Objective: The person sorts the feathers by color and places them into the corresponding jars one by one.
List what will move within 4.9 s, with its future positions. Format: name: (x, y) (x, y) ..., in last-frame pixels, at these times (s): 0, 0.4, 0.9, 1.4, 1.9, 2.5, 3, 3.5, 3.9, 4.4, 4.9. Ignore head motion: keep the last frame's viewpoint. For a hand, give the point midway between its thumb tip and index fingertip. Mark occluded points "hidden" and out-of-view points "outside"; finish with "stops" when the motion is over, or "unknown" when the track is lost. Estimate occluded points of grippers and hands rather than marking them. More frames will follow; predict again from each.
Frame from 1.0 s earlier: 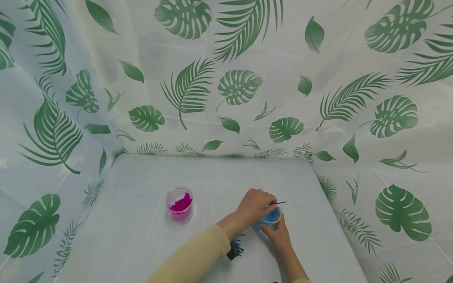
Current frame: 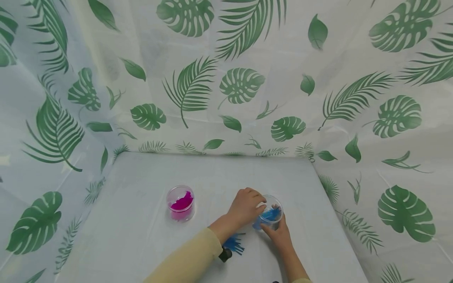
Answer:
blue feather: hidden hidden hidden hidden hidden (244, 206) (252, 194) (262, 191) (269, 193) (271, 206) (274, 212)
left hand: (272, 204) (246, 216) (245, 231) (243, 230) (243, 222) (249, 205) (258, 194) (274, 190) (285, 193) (285, 204) (280, 210)

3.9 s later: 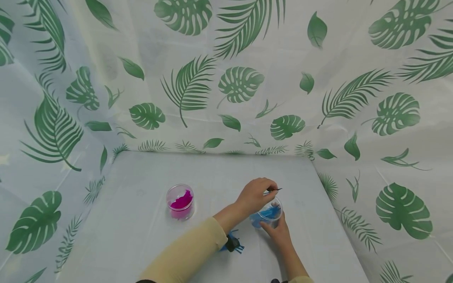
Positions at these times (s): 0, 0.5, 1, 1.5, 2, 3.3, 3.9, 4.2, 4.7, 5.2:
blue feather: (268, 191) (270, 204) (273, 210) (272, 211) hidden hidden hidden hidden hidden hidden
blue feather: hidden hidden hidden hidden hidden hidden (205, 230) (217, 217) (238, 192) (244, 185)
left hand: (284, 191) (284, 202) (279, 209) (278, 208) (253, 204) (243, 230) (236, 228) (239, 222) (244, 193) (250, 185)

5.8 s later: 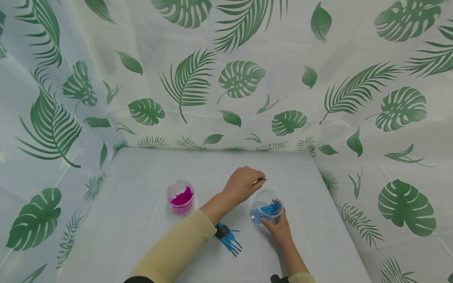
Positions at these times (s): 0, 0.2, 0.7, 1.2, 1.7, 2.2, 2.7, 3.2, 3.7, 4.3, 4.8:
blue feather: (258, 181) (259, 192) (270, 197) (274, 206) hidden hidden hidden hidden hidden hidden hidden
left hand: (272, 180) (278, 180) (286, 191) (280, 202) (276, 198) (244, 216) (238, 225) (239, 225) (239, 225) (240, 225) (254, 182)

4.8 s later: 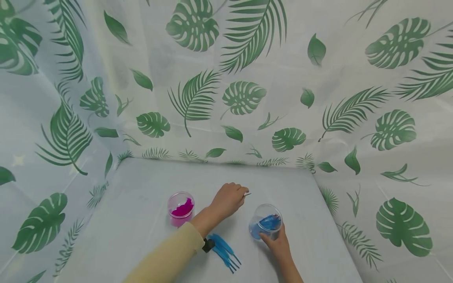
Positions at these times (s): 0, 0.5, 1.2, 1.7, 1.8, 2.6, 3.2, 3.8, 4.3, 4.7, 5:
blue feather: (245, 194) (264, 196) (275, 213) (273, 219) (273, 220) hidden hidden hidden hidden hidden hidden
blue feather: hidden hidden hidden hidden hidden hidden hidden (224, 244) (225, 237) (226, 226) (229, 216)
left hand: (253, 194) (273, 194) (288, 212) (279, 220) (278, 220) (242, 252) (243, 254) (244, 250) (246, 240) (248, 231) (252, 220)

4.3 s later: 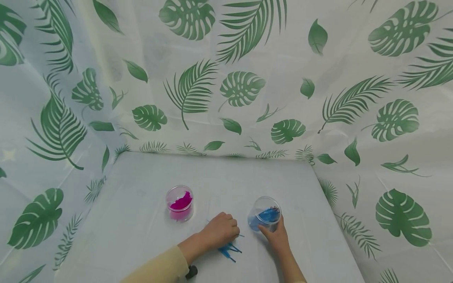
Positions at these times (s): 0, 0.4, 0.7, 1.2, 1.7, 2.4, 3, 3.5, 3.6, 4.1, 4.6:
blue feather: (224, 230) (225, 220) (228, 209) (252, 199) (264, 197) (275, 202) (271, 210) (270, 213) (270, 213) hidden hidden
left hand: (245, 233) (247, 224) (251, 214) (265, 200) (283, 198) (295, 203) (280, 208) (278, 211) (278, 211) (265, 207) (240, 247)

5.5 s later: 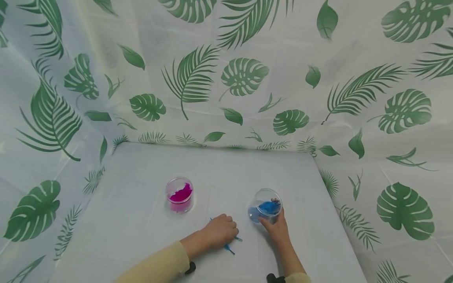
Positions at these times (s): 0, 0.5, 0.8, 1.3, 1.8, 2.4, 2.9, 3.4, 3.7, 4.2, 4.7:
blue feather: (233, 236) (239, 218) (244, 203) (258, 188) (259, 186) (271, 189) (270, 197) (272, 201) (270, 202) hidden hidden
left hand: (241, 234) (244, 217) (250, 200) (264, 188) (271, 186) (285, 188) (281, 197) (276, 201) (276, 201) (257, 196) (241, 231)

